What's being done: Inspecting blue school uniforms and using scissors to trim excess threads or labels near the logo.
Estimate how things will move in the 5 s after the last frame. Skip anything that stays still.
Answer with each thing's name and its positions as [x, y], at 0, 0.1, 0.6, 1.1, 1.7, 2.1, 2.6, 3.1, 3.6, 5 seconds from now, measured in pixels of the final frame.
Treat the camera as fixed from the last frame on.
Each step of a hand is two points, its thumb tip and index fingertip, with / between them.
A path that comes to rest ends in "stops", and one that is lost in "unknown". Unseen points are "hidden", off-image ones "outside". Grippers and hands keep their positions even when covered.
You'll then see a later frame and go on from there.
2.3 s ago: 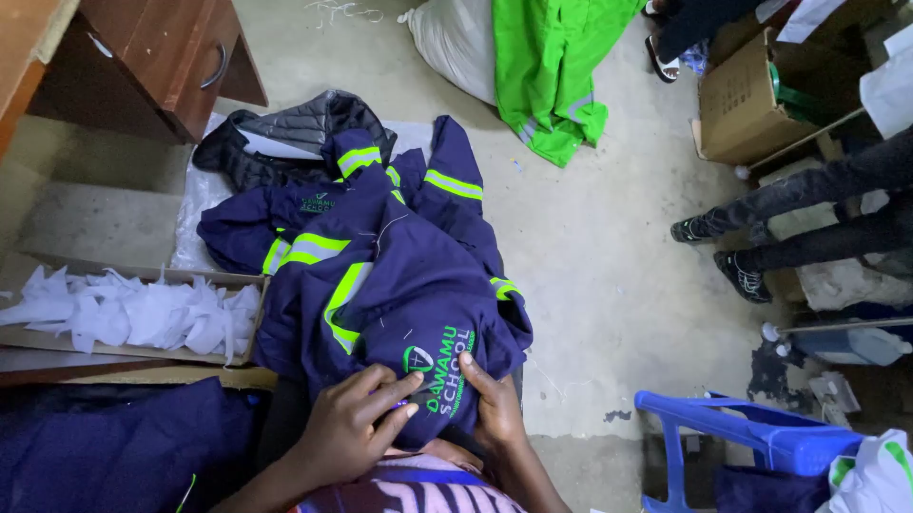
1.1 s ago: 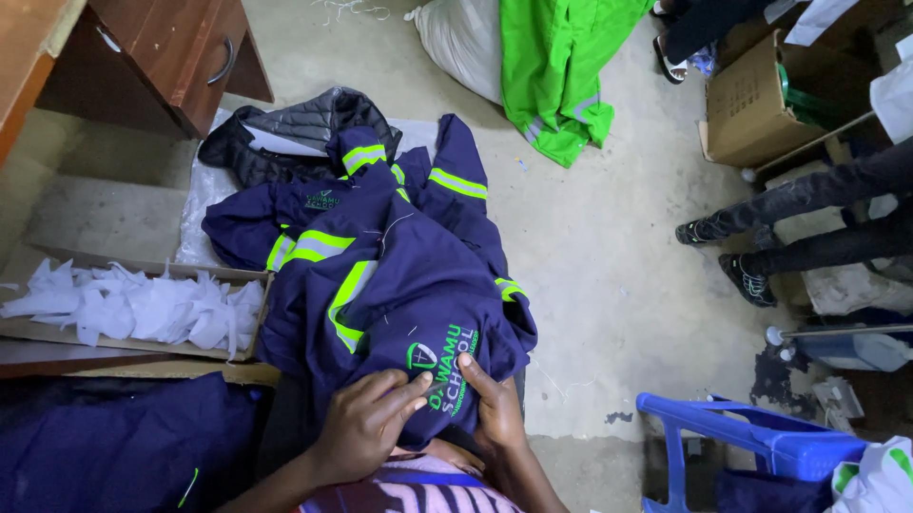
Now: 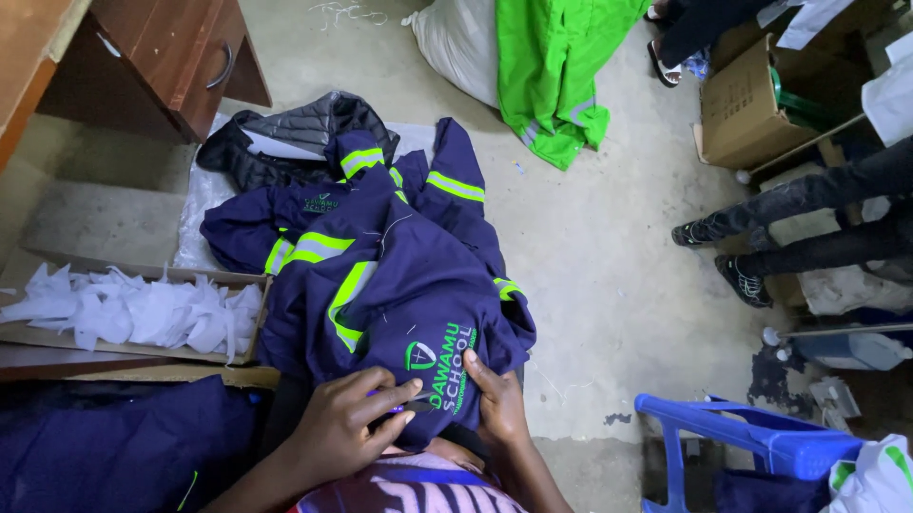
navy uniform jacket with reflective stripes and large logo: [408, 313] [408, 314] [408, 314] [408, 312] [407, 308] [407, 310] [401, 309] [400, 306] [402, 310] [403, 295]
small purple thread snips: [405, 408] [405, 409] [408, 406] [416, 401] [396, 393] [381, 439] [390, 433] [396, 429] [364, 376] [405, 397]
left hand: [410, 411]/[421, 383] [411, 411]/[421, 385] [411, 411]/[426, 386] [415, 402]/[425, 386] [416, 396]/[421, 364] [408, 469]/[439, 486] [439, 449]/[464, 463] [417, 427]/[416, 427] [406, 377]/[387, 327] [398, 405]/[411, 372]
right hand: [466, 351]/[461, 327] [467, 350]/[461, 327] [466, 351]/[464, 325] [467, 349]/[462, 326] [478, 353]/[455, 332] [468, 370]/[472, 332] [458, 356]/[463, 318] [443, 373]/[448, 328] [439, 368]/[446, 327] [431, 353]/[442, 314]

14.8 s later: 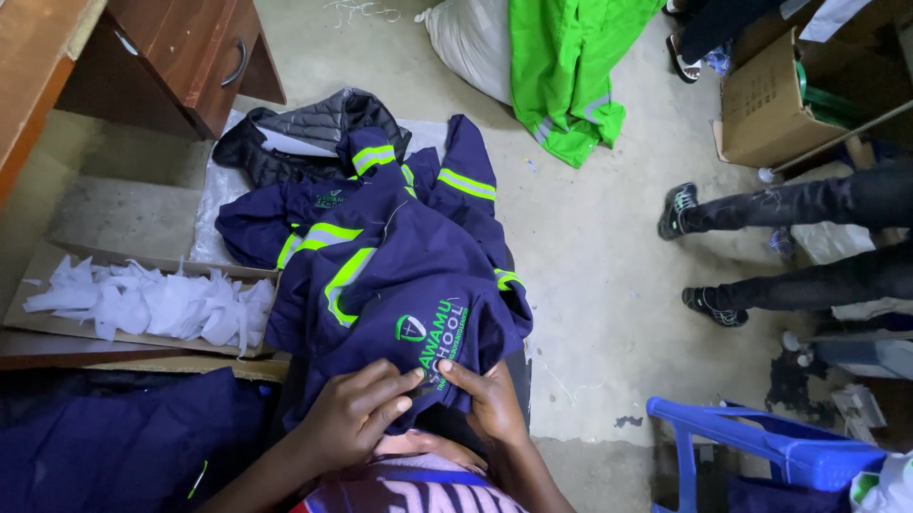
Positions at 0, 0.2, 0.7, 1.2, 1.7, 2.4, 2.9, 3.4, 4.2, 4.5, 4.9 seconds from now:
right hand: [439, 361]/[452, 315] [440, 361]/[451, 316] [440, 361]/[451, 316] [441, 361]/[451, 316] [442, 361]/[452, 319] [442, 363]/[451, 320] [442, 360]/[451, 318] [454, 350]/[458, 316] stops

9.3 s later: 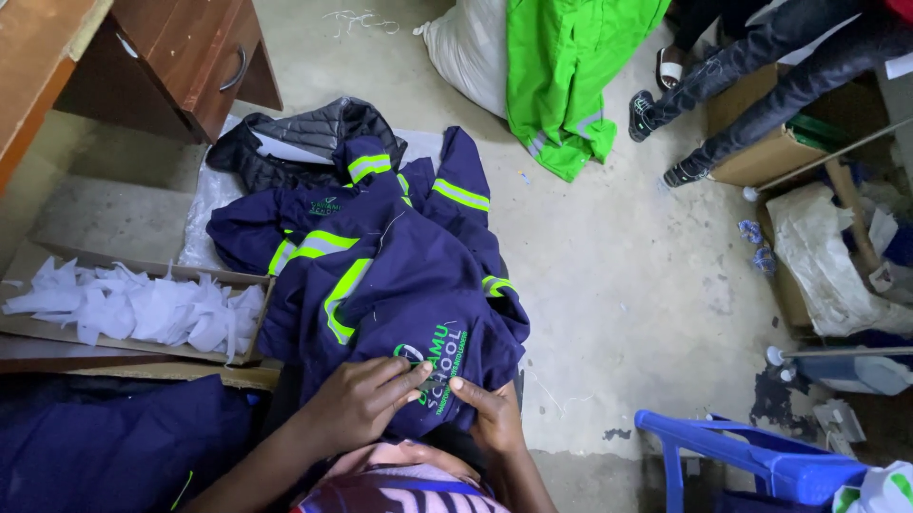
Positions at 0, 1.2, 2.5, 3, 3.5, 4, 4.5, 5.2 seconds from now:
left hand: [414, 395]/[431, 368] [409, 388]/[431, 368] [419, 382]/[430, 356] [417, 382]/[433, 357] stops

